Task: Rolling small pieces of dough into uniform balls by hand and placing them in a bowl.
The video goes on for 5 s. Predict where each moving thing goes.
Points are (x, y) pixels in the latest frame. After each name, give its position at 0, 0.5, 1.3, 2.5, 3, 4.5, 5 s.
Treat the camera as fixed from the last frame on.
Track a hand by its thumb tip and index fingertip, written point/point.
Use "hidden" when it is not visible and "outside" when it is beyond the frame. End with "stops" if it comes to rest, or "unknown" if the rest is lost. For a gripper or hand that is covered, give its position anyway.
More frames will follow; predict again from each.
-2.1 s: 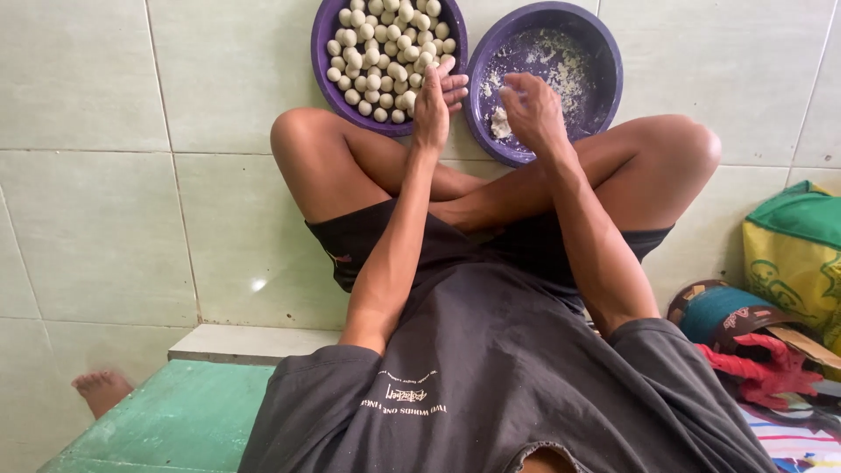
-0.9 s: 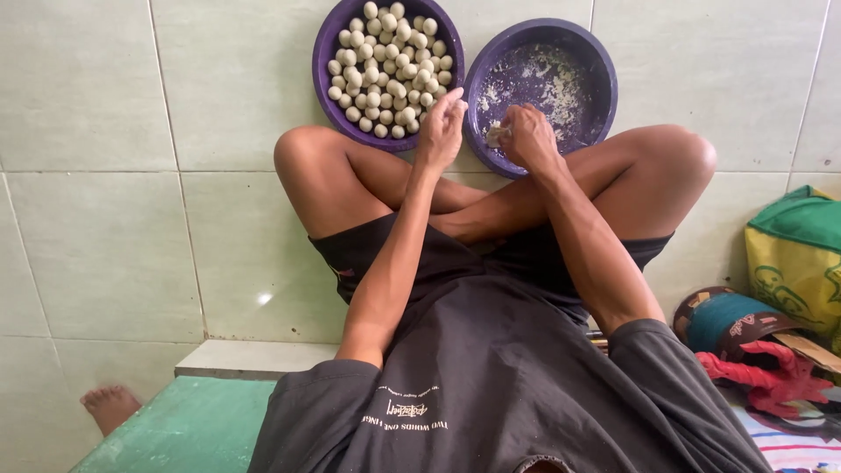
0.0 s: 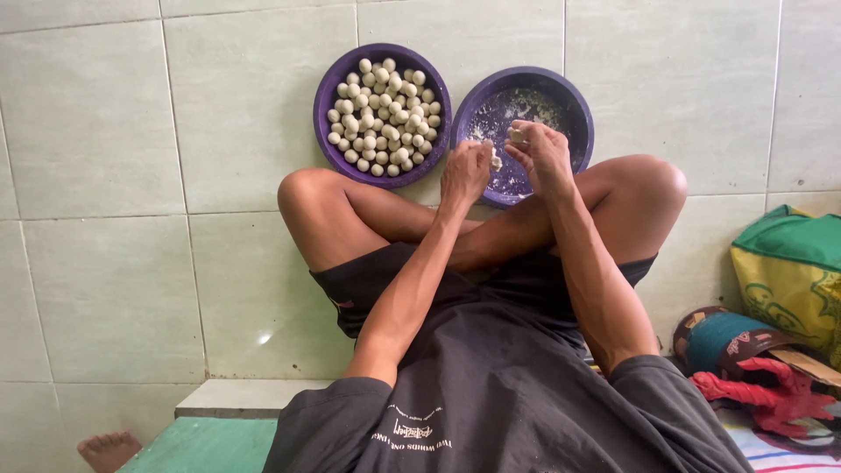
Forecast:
small piece of pale dough: (495, 156) (475, 146) (483, 162) hidden hidden hidden hidden
left hand: (488, 145)/(489, 147) (454, 137)/(468, 121) (474, 153)/(483, 144) (468, 133)/(480, 112) (478, 137)/(486, 109) (526, 148)/(517, 100) (515, 146)/(511, 96)
right hand: (519, 132)/(515, 124) (482, 158)/(476, 150) (499, 159)/(488, 159) (473, 160)/(477, 157) (504, 147)/(506, 132) (500, 151)/(498, 131) (503, 149)/(500, 128)

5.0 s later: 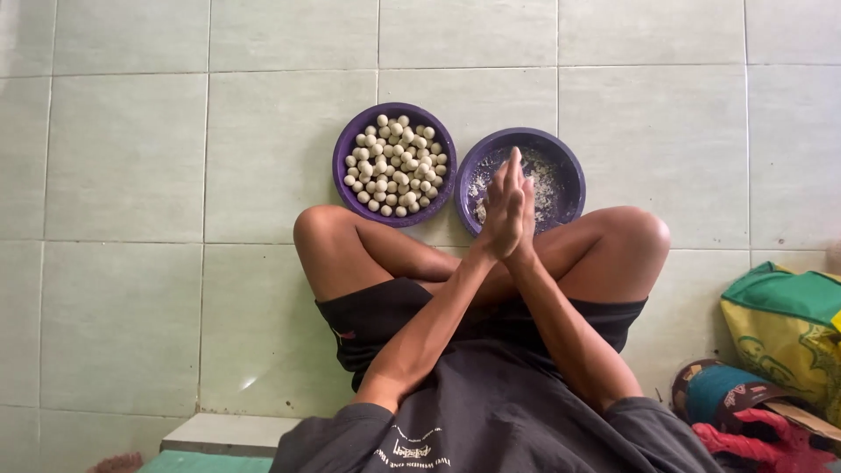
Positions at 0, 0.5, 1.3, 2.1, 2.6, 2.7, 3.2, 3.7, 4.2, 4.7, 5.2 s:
left hand: (518, 188)/(514, 147) (507, 194)/(503, 152) (509, 184)/(504, 138) (500, 191)/(496, 146) (493, 196)/(488, 153) (495, 188)/(490, 143) (472, 178)/(474, 134) (487, 196)/(481, 149) (487, 201)/(478, 146) (471, 187)/(470, 143) (429, 161)/(434, 134)
right hand: (507, 193)/(504, 175) (514, 189)/(508, 170) (507, 200)/(499, 176) (508, 193)/(497, 168) (513, 183)/(500, 160) (510, 185)/(497, 163) (512, 167)/(494, 152) (510, 176)/(488, 160) (516, 180)/(491, 161) (513, 175)/(486, 156) (498, 199)/(459, 194)

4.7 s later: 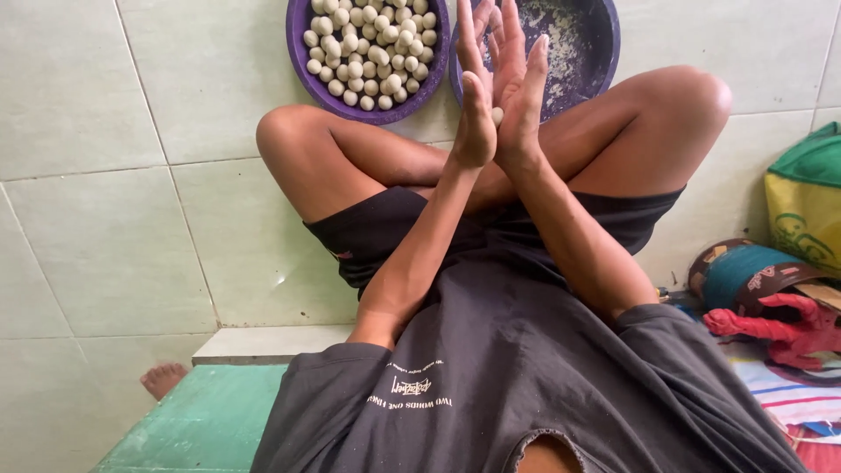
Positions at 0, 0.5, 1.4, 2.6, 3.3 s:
small piece of pale dough: (497, 116) (490, 83) (493, 77) (489, 77) hidden
left hand: (464, 73)/outside (405, 36)/outside (482, 84)/(485, 65) (489, 87)/(491, 63) (502, 91)/(499, 49)
right hand: (523, 45)/(485, 17) (502, 82)/(451, 79) (499, 69)/(492, 64) (498, 78)/(493, 64) (506, 53)/(496, 27)

